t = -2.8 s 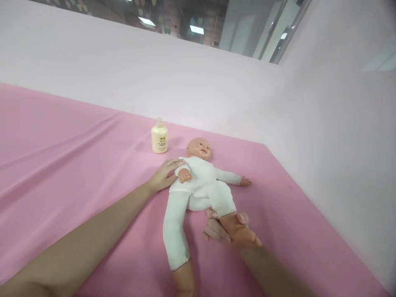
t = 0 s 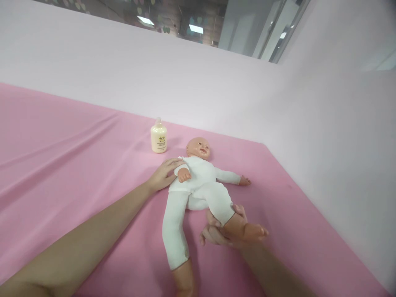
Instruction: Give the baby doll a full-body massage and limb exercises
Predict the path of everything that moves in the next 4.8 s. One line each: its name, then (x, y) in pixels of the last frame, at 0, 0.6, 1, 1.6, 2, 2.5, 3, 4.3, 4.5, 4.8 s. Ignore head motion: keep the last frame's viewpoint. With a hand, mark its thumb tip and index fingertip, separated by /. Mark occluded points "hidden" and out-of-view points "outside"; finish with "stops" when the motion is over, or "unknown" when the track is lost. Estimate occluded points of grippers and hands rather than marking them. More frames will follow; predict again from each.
right hand: (238, 201)/(222, 230) (241, 197)/(222, 228) (238, 199)/(225, 232) (222, 190)/(208, 202) (221, 196)/(205, 210) (228, 259)/(199, 250) (224, 195)/(205, 209) (229, 197)/(208, 218) (229, 196)/(209, 218) (231, 198)/(212, 221)

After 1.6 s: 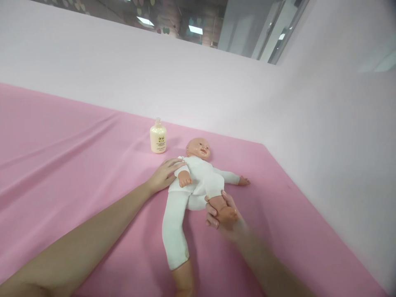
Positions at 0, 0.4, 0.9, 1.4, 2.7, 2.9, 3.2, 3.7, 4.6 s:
left hand: (178, 173)/(187, 164) (178, 170)/(184, 160) (172, 162)/(172, 157) (176, 168)/(183, 162) (177, 164)/(181, 161) (177, 164)/(181, 162) (178, 164)/(181, 162) (177, 166)/(183, 160) (177, 168)/(183, 160)
right hand: (222, 189)/(207, 202) (220, 195)/(205, 209) (227, 257)/(198, 249) (224, 194)/(205, 209) (229, 196)/(208, 217) (228, 196)/(208, 217) (230, 197)/(211, 220) (230, 195)/(211, 214) (231, 190)/(213, 203)

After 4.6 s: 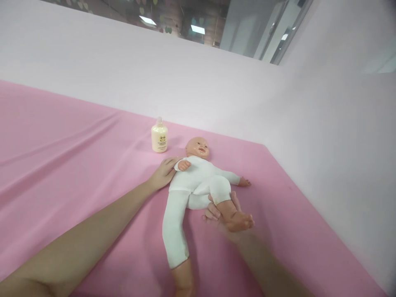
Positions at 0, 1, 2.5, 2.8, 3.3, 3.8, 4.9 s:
left hand: (178, 167)/(184, 159) (178, 167)/(184, 159) (177, 165)/(179, 159) (177, 168)/(183, 161) (171, 158)/(171, 154) (176, 163)/(177, 158) (174, 162)/(175, 159)
right hand: (231, 190)/(213, 203) (242, 202)/(217, 221) (225, 213)/(202, 214) (225, 186)/(218, 201) (219, 266)/(198, 265) (227, 232)/(203, 221) (229, 218)/(200, 212)

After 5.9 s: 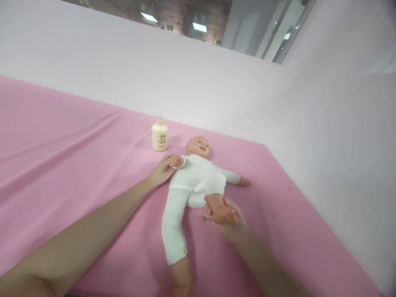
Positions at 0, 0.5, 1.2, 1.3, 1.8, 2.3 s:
right hand: (223, 197)/(208, 200) (221, 198)/(208, 203) (218, 212)/(205, 220) (215, 228)/(203, 233) (215, 201)/(205, 208) (215, 213)/(203, 218)

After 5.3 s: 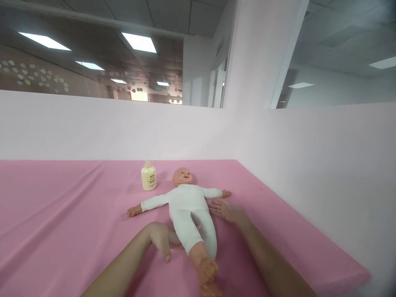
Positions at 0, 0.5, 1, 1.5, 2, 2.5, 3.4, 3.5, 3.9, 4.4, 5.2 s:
left hand: (174, 276)/(202, 256) (160, 273)/(206, 235) (184, 260)/(200, 246) (179, 237)/(208, 240) (178, 210)/(181, 231) (179, 206)/(188, 217) unknown
right hand: (217, 201)/(212, 200) (221, 194)/(214, 195) (219, 190)/(215, 189) (211, 186)/(210, 185) (204, 191)/(202, 186) (204, 191)/(204, 186) (200, 199)/(194, 192) (199, 199)/(194, 193) (208, 187)/(208, 185) (204, 189)/(203, 185) (207, 188)/(208, 185)

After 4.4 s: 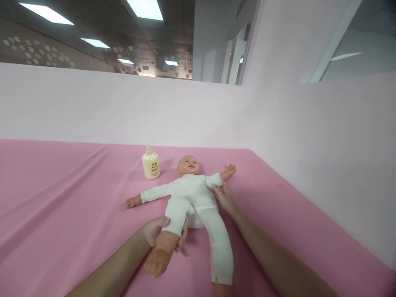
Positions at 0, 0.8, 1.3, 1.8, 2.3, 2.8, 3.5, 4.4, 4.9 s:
left hand: (168, 221)/(183, 233) (155, 274)/(180, 272) (166, 210)/(176, 230) (171, 215)/(187, 233) (161, 288)/(184, 277) (171, 196)/(181, 214) (171, 265)/(187, 268) (158, 285)/(191, 273) unknown
right hand: (214, 185)/(213, 178) (218, 182)/(218, 179) (214, 185)/(214, 179) (208, 192)/(210, 180) (222, 181)/(220, 182) (210, 196)/(203, 187) (222, 181)/(222, 181) (219, 182)/(220, 181) (218, 183)/(218, 180)

